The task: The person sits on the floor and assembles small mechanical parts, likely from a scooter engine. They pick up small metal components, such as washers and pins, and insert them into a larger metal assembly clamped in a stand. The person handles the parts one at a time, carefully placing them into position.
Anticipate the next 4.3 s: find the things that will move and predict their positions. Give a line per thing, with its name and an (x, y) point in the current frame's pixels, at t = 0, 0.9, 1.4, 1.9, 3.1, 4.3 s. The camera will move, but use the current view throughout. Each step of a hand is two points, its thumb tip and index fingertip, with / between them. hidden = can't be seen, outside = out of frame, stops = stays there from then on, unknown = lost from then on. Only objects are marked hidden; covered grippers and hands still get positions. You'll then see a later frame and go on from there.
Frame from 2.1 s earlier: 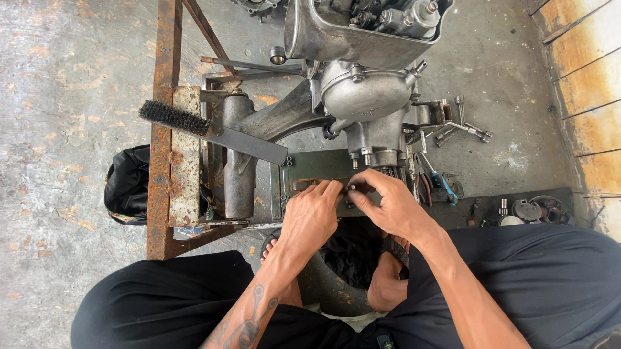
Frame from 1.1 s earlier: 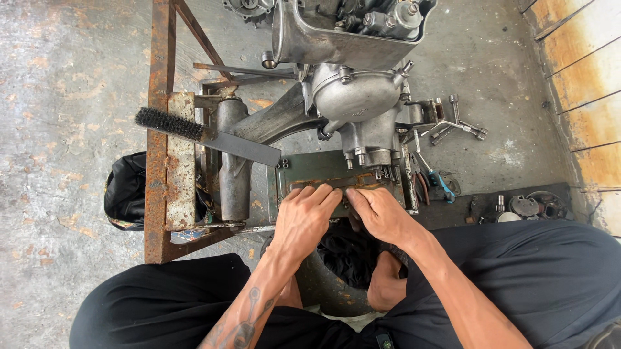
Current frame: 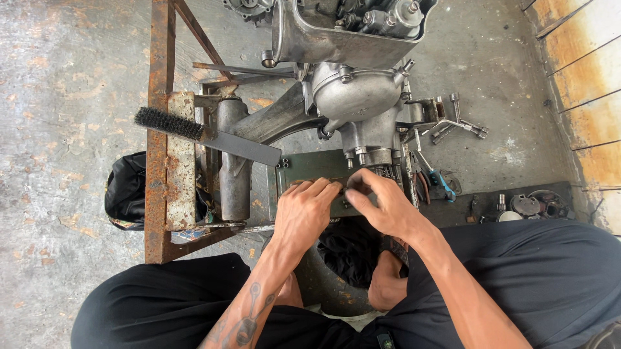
right hand: (345, 191)/(347, 194) (347, 187)/(349, 203) (349, 192)/(346, 192) (347, 190)/(355, 213) (343, 202)/(341, 191) (348, 197)/(346, 202)

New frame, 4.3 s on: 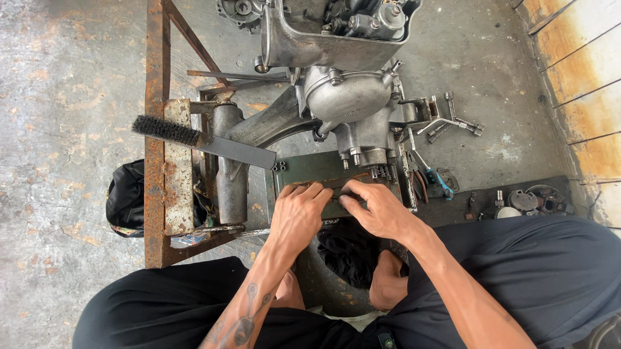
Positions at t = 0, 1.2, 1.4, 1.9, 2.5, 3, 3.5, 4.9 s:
dark bolt with silver nut: (338, 193) (376, 179) (374, 178) stops
long dark bolt: hidden (354, 205) (354, 205) (354, 205) (349, 207) (344, 205) (285, 238) (274, 234)
left hand: (316, 198)/(330, 196) (330, 234)/(324, 224) (328, 235)/(322, 225) (323, 236)/(317, 225) (335, 265)/(325, 258) (328, 253)/(324, 242) (288, 251)/(288, 246) (269, 246)/(270, 248)
right hand: (342, 197)/(341, 202) (377, 187)/(384, 184) (370, 186)/(379, 185) (367, 200)/(374, 202) (356, 212)/(359, 202) (350, 211)/(351, 204) (285, 238)/(284, 235) (284, 226)/(284, 222)

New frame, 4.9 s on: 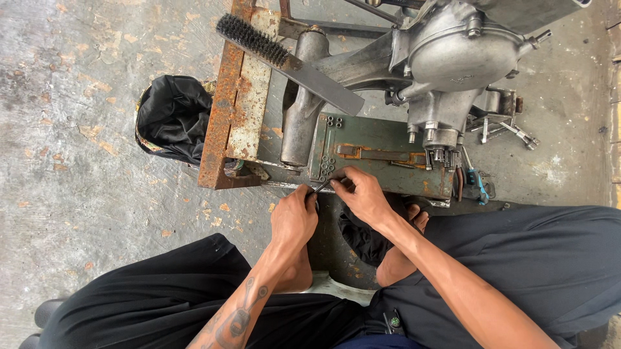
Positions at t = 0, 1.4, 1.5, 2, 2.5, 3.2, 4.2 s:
left hand: (313, 198)/(311, 200) (326, 197)/(325, 195) (320, 195)/(316, 197) (319, 196)/(315, 202) (324, 199)/(320, 202) (327, 192)/(326, 193) (319, 197)/(316, 194)

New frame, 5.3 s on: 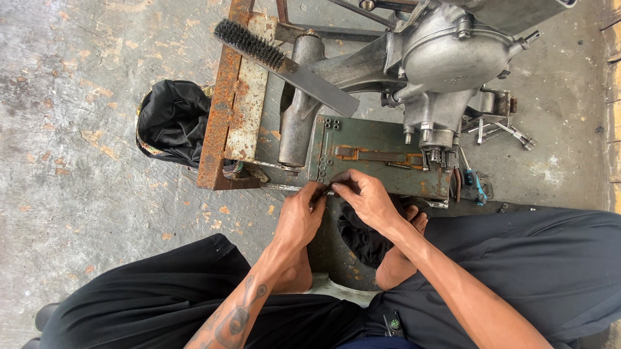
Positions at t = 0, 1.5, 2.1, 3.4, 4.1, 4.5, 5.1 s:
long dark bolt: (324, 191) (305, 183) (330, 186) (330, 186) hidden hidden (344, 184)
left hand: (322, 199)/(325, 191) (304, 191)/(301, 188) (322, 194)/(322, 189) (325, 193)/(327, 187) (330, 197)/(321, 179) (328, 200)/(324, 189) (340, 202)/(332, 179)
right hand: (334, 183)/(330, 182) (334, 183)/(331, 167) (352, 179)/(352, 177) (341, 183)/(341, 176) (346, 184)/(350, 180) (355, 177)/(356, 174) (353, 176)/(348, 178)

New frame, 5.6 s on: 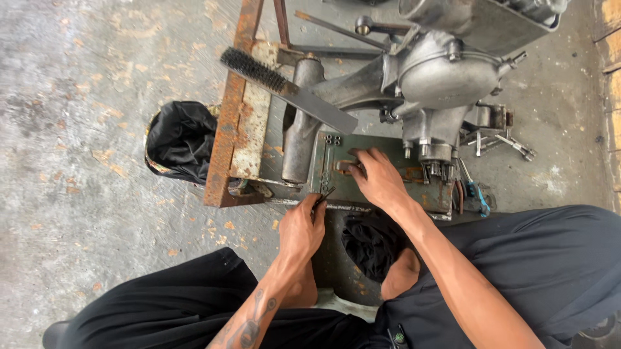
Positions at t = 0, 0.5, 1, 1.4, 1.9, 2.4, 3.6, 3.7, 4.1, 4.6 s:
long dark bolt: (325, 196) (325, 194) (324, 194) (330, 190) (332, 192) (332, 197) stops
small steel nut: (338, 142) (335, 154) (333, 165) (339, 183) (338, 187) (338, 195) hidden hidden hidden hidden
right hand: (351, 168)/(351, 154) (340, 162)/(342, 149) (330, 170)/(332, 165) (340, 185)/(336, 179) (339, 189)/(336, 185) (339, 190)/(338, 193) (341, 182)/(352, 214) (342, 182)/(350, 212) (334, 195)/(346, 213) (337, 187)/(350, 218)

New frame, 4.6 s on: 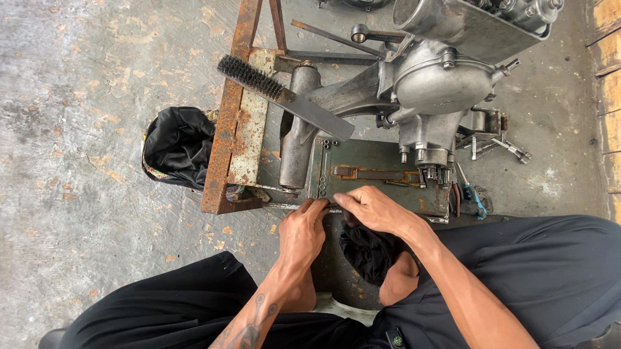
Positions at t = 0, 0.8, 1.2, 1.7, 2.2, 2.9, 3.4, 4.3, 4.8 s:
long dark bolt: (332, 203) (333, 204) (333, 202) (328, 199) (318, 194) hidden hidden hidden hidden
long dark bolt: hidden hidden hidden hidden hidden (337, 194) (377, 186) (424, 203) (416, 203)
small steel nut: (336, 142) (336, 142) (336, 142) (336, 142) (335, 142) (343, 189) (390, 185) hidden hidden
left hand: (326, 209)/(328, 205) (327, 209)/(329, 205) (325, 207)/(328, 202) (323, 206)/(322, 202) (313, 202)/(314, 195) (332, 200)/(337, 197) (369, 190)/(376, 190) (408, 198)/(425, 199) (400, 199)/(409, 201)
right hand: (334, 190)/(347, 221) (342, 186)/(353, 218) (334, 189)/(347, 225) (337, 173)/(337, 175) (340, 160)/(338, 145) (360, 176)/(351, 183) (388, 186)/(391, 186) (438, 198)/(425, 232) (427, 199)/(425, 214)

